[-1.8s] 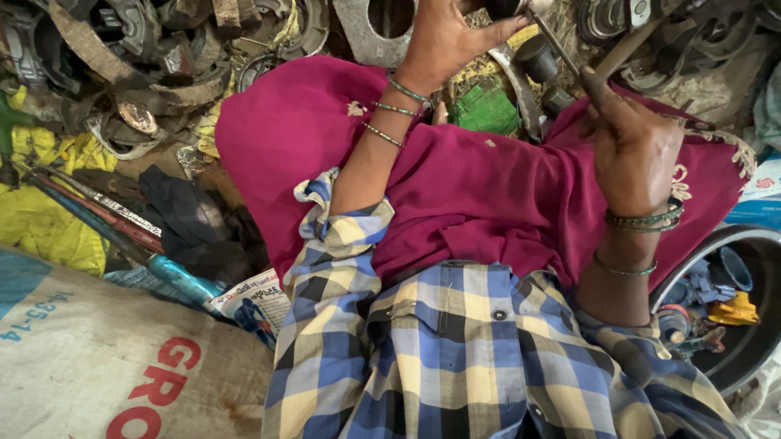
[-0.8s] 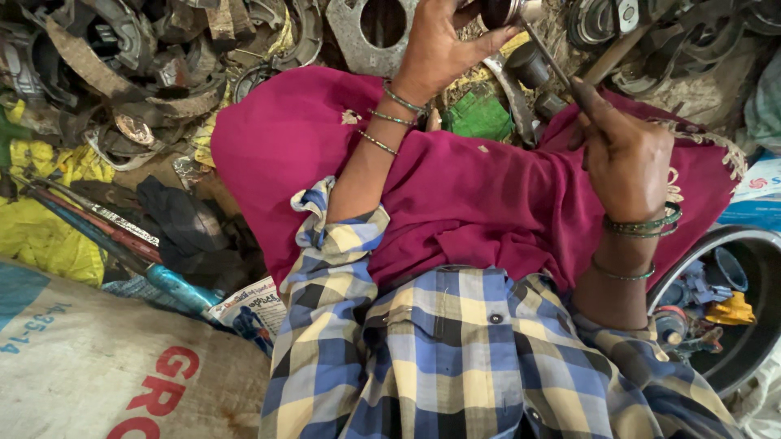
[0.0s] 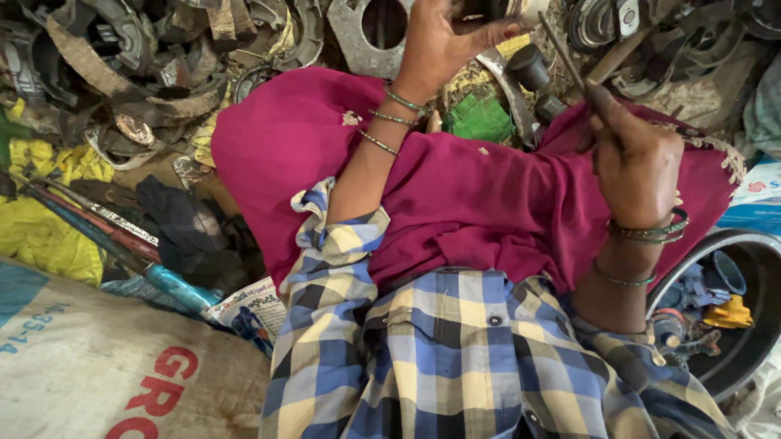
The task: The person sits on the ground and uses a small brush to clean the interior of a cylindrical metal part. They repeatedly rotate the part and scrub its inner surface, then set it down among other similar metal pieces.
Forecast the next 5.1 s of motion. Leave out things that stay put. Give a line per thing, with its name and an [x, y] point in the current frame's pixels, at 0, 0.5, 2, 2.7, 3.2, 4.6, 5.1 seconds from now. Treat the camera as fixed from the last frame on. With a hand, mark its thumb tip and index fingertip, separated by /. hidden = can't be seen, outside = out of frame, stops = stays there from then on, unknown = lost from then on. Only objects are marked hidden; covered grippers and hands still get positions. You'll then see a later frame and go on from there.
long thin metal hand tool: [570, 63] [558, 69] [575, 51] [555, 66] [573, 66] [565, 76] [557, 78]
left hand: [513, 32]/outside [516, 45]/outside [518, 37]/outside [522, 45]/outside [522, 42]/outside [523, 56]/outside [516, 53]/outside
right hand: [597, 119]/[595, 89] [590, 120]/[586, 91] [615, 121]/[599, 79] [591, 117]/[584, 86] [611, 127]/[601, 93] [603, 134]/[594, 101] [595, 132]/[581, 101]

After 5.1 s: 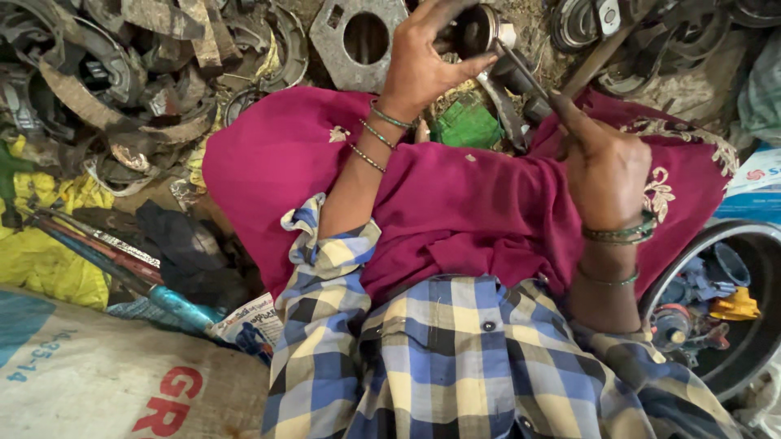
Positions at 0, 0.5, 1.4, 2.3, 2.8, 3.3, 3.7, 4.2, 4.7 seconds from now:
small grooved metal piston: [484, 32] [481, 42] [492, 21] [488, 14] [487, 19] [488, 23] [503, 49] [496, 18] [506, 35]
long thin metal hand tool: [533, 80] [549, 75] [535, 78] [552, 67] [537, 66] [540, 79] [563, 63] [539, 73] [556, 62]
left hand: [491, 59]/outside [502, 78]/[486, 17] [494, 58]/outside [493, 48]/outside [496, 52]/outside [496, 57]/outside [516, 79]/[506, 11] [500, 53]/outside [511, 66]/outside
right hand: [575, 131]/[558, 102] [561, 111]/[553, 78] [572, 128]/[562, 99] [586, 122]/[577, 90] [574, 130]/[565, 93] [579, 131]/[564, 99] [590, 113]/[579, 81] [573, 128]/[567, 92] [592, 117]/[582, 80]

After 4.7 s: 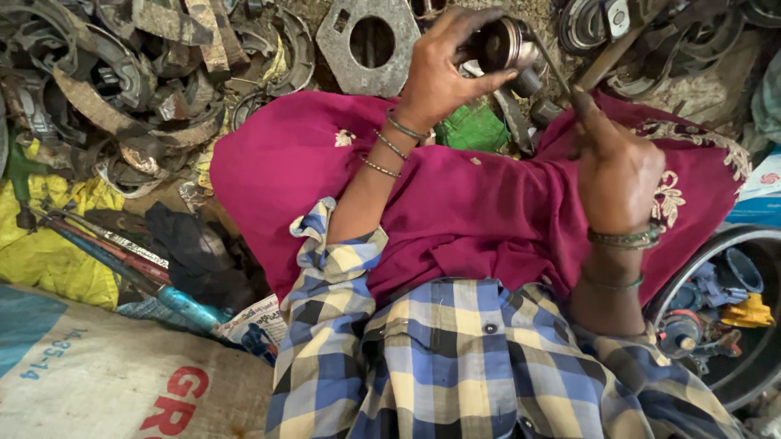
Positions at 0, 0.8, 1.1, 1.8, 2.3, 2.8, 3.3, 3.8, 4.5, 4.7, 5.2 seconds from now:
small grooved metal piston: [508, 45] [495, 37] [492, 40] [506, 37] [505, 40] [522, 64] [537, 78] [527, 82] [523, 88] [522, 91] [521, 109]
long thin metal hand tool: [556, 72] [539, 83] [541, 84] [581, 58] [542, 47] [541, 45] stops
left hand: [512, 76]/[499, 11] [504, 69]/[493, 5] [497, 72]/[490, 9] [509, 72]/[490, 3] [512, 69]/[495, 8] [519, 96]/[520, 30] [529, 114]/[537, 46] [531, 120]/[533, 49] [527, 113]/[524, 64] [526, 115]/[523, 66] [500, 77]/[507, 58]
right hand: [592, 126]/[582, 90] [580, 137]/[570, 106] [578, 139]/[566, 103] [598, 108]/[600, 76] [538, 86]/[548, 59] [562, 79]/[547, 49] [548, 104]/[556, 47] [555, 95]/[543, 60] [556, 97]/[535, 79] [551, 99]/[538, 81] [537, 111]/[531, 83]

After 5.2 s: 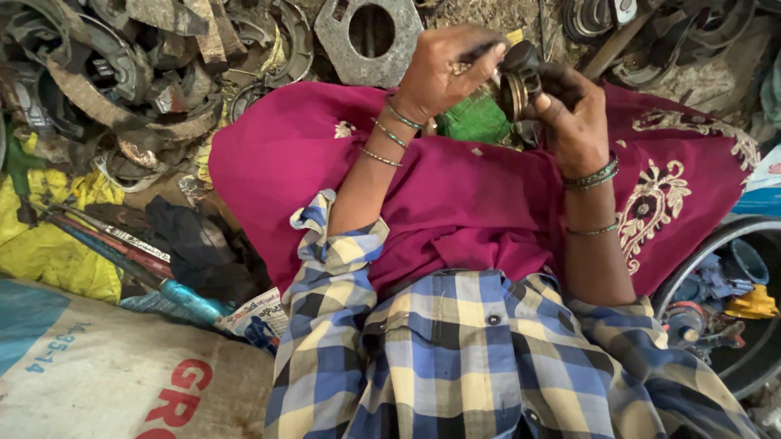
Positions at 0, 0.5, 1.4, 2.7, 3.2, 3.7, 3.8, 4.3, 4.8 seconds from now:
small grooved metal piston: [525, 93] [538, 78] [532, 73] [502, 2] outside outside stops
long thin metal hand tool: [542, 29] [542, 29] [542, 29] [549, 52] [636, 25] [507, 68] [509, 59] [514, 57] [515, 54]
left hand: [503, 59]/[510, 39] [533, 110]/[546, 46] [535, 101]/[540, 36] [496, 25]/outside [498, 21]/outside [484, 10]/outside stops
right hand: [541, 94]/[535, 66] [547, 93]/[557, 60] [573, 65]/[557, 72] [536, 82]/[558, 68] [614, 53]/[627, 30] [564, 135]/[556, 91] [566, 131]/[559, 86] [560, 124]/[559, 88] [556, 125]/[552, 91]

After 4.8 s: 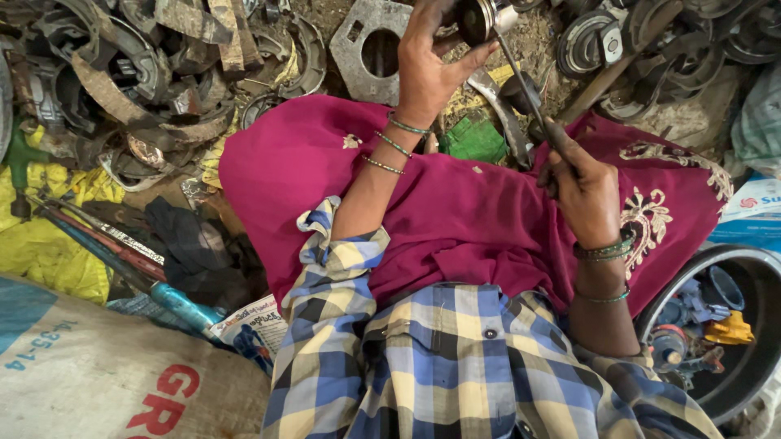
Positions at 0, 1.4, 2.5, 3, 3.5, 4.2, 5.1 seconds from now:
small grooved metal piston: [486, 18] [422, 115] [559, 195] [569, 193] [535, 126] [540, 116] [559, 118]
left hand: [493, 49]/outside [427, 95]/[418, 74] [575, 184]/[573, 150] [593, 185]/[547, 173] [587, 106]/[562, 92] [564, 126]/[555, 99] [539, 98]/[529, 87]
right hand: [553, 154]/[550, 122] outside [498, 240]/[504, 227] [485, 245]/[497, 230] [549, 151]/[519, 143] [569, 113]/[547, 101] [587, 110]/[556, 92]

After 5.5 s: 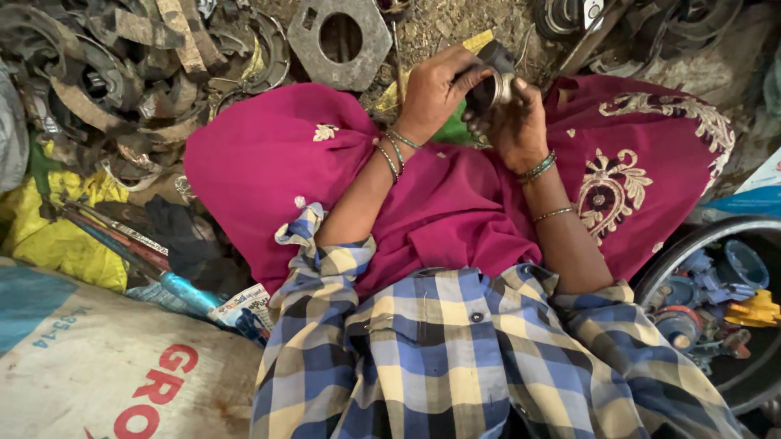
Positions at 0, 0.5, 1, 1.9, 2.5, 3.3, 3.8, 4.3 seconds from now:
small grooved metal piston: [492, 90] [495, 73] [495, 66] [533, 71] [503, 70] [498, 74] stops
left hand: [491, 72]/[479, 65] [481, 46]/[476, 61] [462, 34]/[466, 54] [431, 71]/[432, 70] unknown
right hand: [523, 72]/[481, 73] [528, 59]/[496, 53] [498, 59]/[522, 38] [544, 38]/[544, 28] [521, 51]/[508, 46] [534, 58]/[507, 61] [513, 73]/[501, 53] [510, 75]/[504, 51]

